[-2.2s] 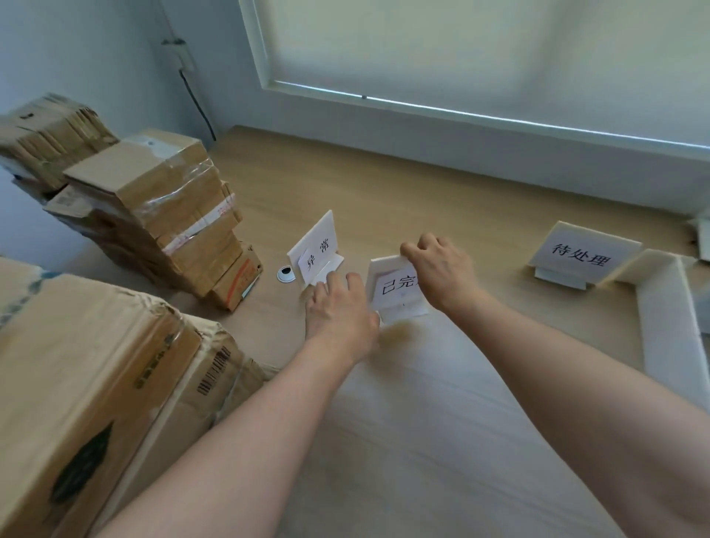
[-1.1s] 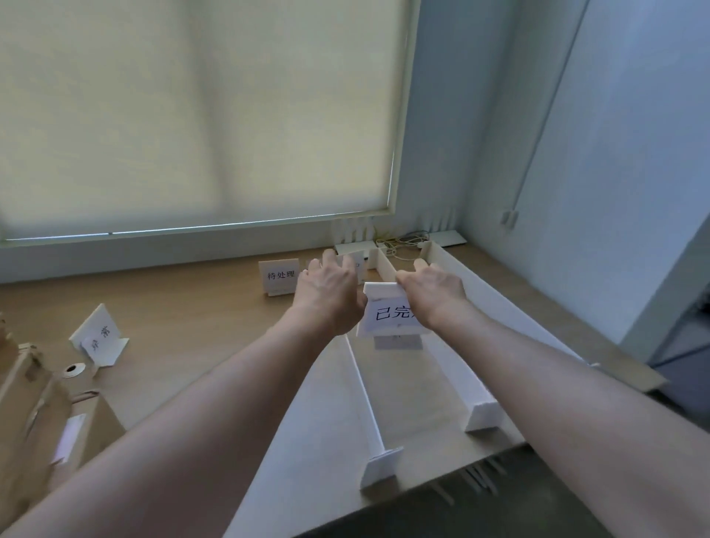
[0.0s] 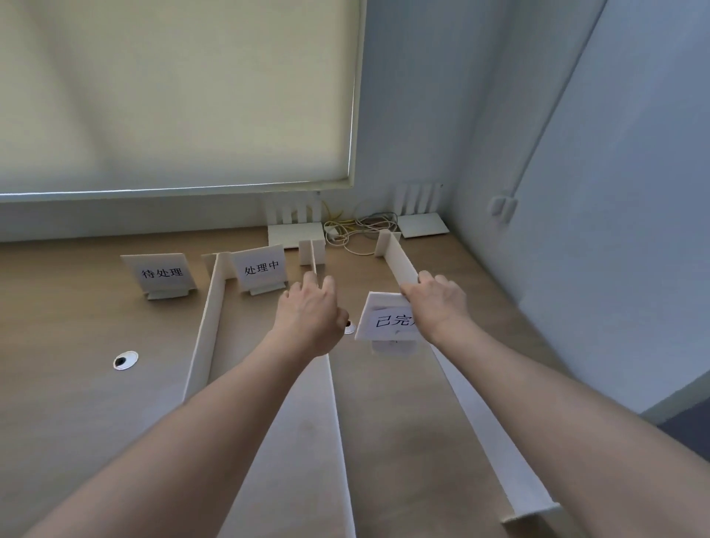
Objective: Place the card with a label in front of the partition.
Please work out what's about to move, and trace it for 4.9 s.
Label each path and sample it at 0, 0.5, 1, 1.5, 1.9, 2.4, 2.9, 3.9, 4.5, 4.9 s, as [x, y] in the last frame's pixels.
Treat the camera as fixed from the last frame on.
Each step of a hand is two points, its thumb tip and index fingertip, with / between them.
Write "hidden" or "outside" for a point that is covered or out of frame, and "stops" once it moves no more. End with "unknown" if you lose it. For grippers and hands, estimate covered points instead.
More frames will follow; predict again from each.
white sign card labeled 已完成: [393, 322] [367, 268] [356, 261] stops
left hand: [339, 305]/[327, 297] [343, 257]/[332, 250] [329, 263]/[318, 258] [326, 267]/[315, 262] [320, 269]/[310, 266] [289, 260]/[274, 258] [132, 365]/[111, 343] outside outside outside
right hand: [421, 298]/[409, 292] [385, 247]/[377, 244] [366, 245]/[361, 241] [362, 243]/[356, 240] [356, 240]/[353, 226] [311, 248]/[314, 234] [180, 346]/[191, 298] outside outside outside

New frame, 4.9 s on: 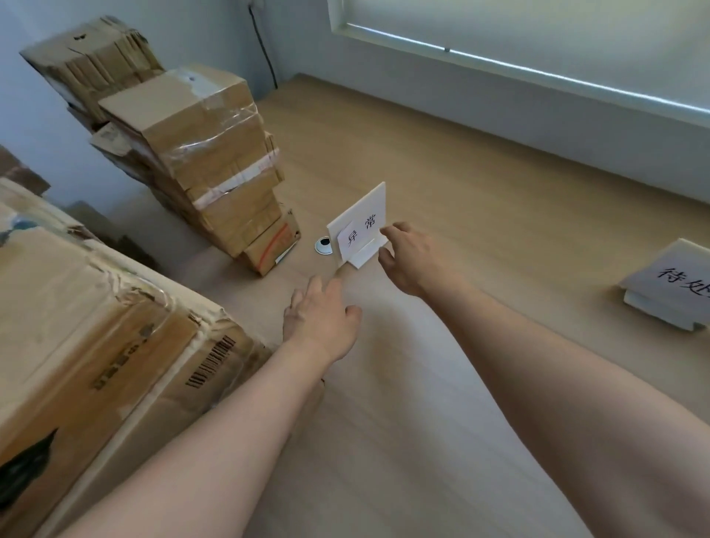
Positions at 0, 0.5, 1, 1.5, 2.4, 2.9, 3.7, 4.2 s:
white sign card labeled 异常: [361, 227] [366, 233] [417, 269] [596, 483] hidden hidden hidden outside
left hand: [348, 304]/[336, 290] [336, 301]/[327, 290] [357, 307]/[349, 285] outside/[398, 449] unknown
right hand: [384, 247]/[386, 237] [382, 243]/[366, 216] [429, 277]/[415, 250] outside unknown

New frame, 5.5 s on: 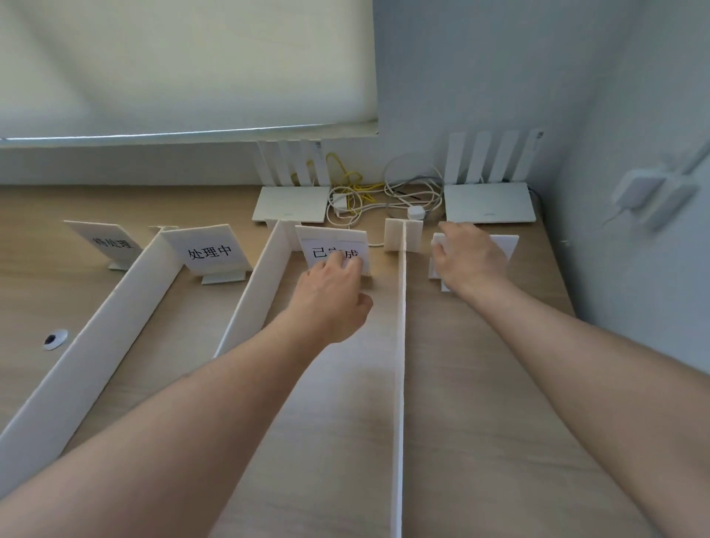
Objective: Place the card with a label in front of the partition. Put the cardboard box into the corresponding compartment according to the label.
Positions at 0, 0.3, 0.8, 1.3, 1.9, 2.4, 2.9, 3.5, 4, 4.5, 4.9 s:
left hand: [364, 291]/[357, 267] [274, 320]/[265, 300] unknown
right hand: [437, 237]/[445, 230] [325, 283]/[347, 244] unknown

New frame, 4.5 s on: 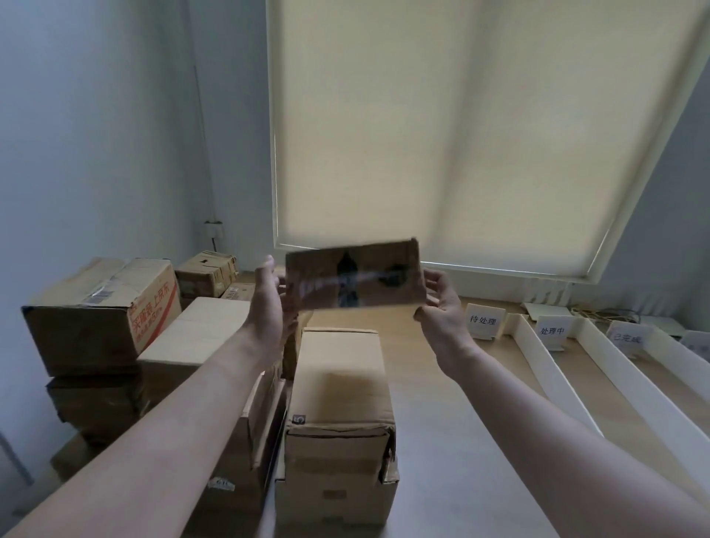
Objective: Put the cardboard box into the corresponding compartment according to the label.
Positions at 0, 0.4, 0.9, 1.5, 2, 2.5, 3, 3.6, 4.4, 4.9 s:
flat cardboard box with yellow note: [355, 275] [371, 277] [440, 288] outside outside outside outside outside outside outside
left hand: [270, 258]/[314, 283] [334, 304]/[323, 272] [399, 315]/[393, 280] outside outside outside outside outside outside outside
right hand: [409, 312]/[409, 279] [421, 304]/[428, 283] [491, 321]/[501, 293] outside outside outside outside outside outside outside

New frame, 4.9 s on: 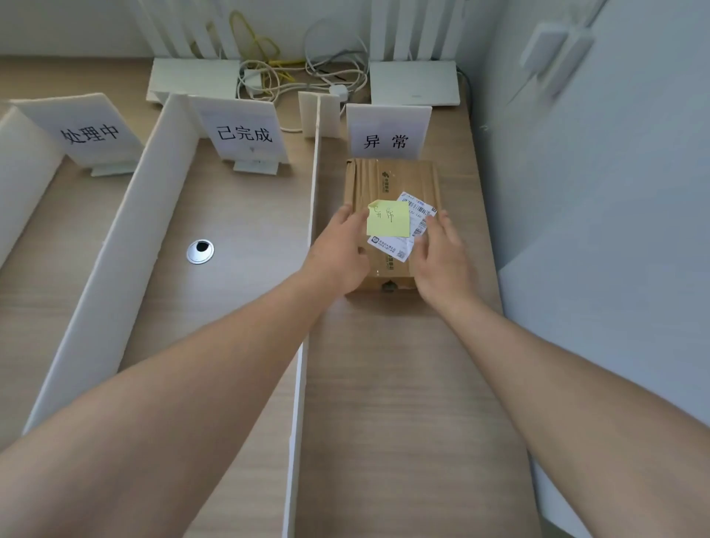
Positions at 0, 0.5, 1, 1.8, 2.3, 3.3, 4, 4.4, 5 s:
left hand: [353, 252]/[365, 205] [157, 305]/[146, 245] unknown
right hand: [422, 236]/[429, 219] [206, 278]/[245, 221] unknown

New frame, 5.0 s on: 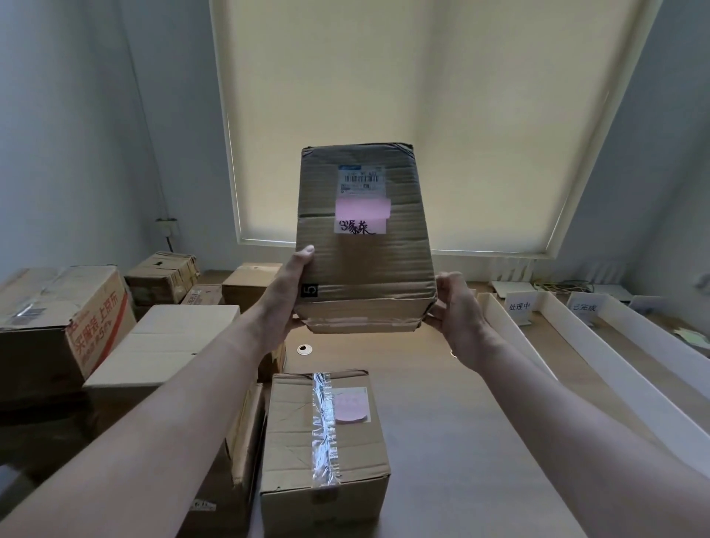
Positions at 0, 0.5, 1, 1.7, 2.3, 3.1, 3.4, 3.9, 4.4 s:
cardboard box with pink note and black 5 mark: [364, 235] [385, 264] [444, 309] outside outside outside [681, 330] [638, 329] [630, 324]
left hand: [315, 246]/[329, 267] [336, 291]/[344, 295] [434, 318]/[400, 316] outside/[667, 344] outside outside/[698, 313] [688, 330]/[660, 316] [644, 327]/[618, 316] [634, 322]/[610, 313]
right hand: [437, 277]/[417, 283] [443, 286]/[435, 276] [470, 318]/[498, 327] outside outside outside [706, 332]/[703, 321] [658, 328]/[655, 320] [649, 323]/[645, 316]

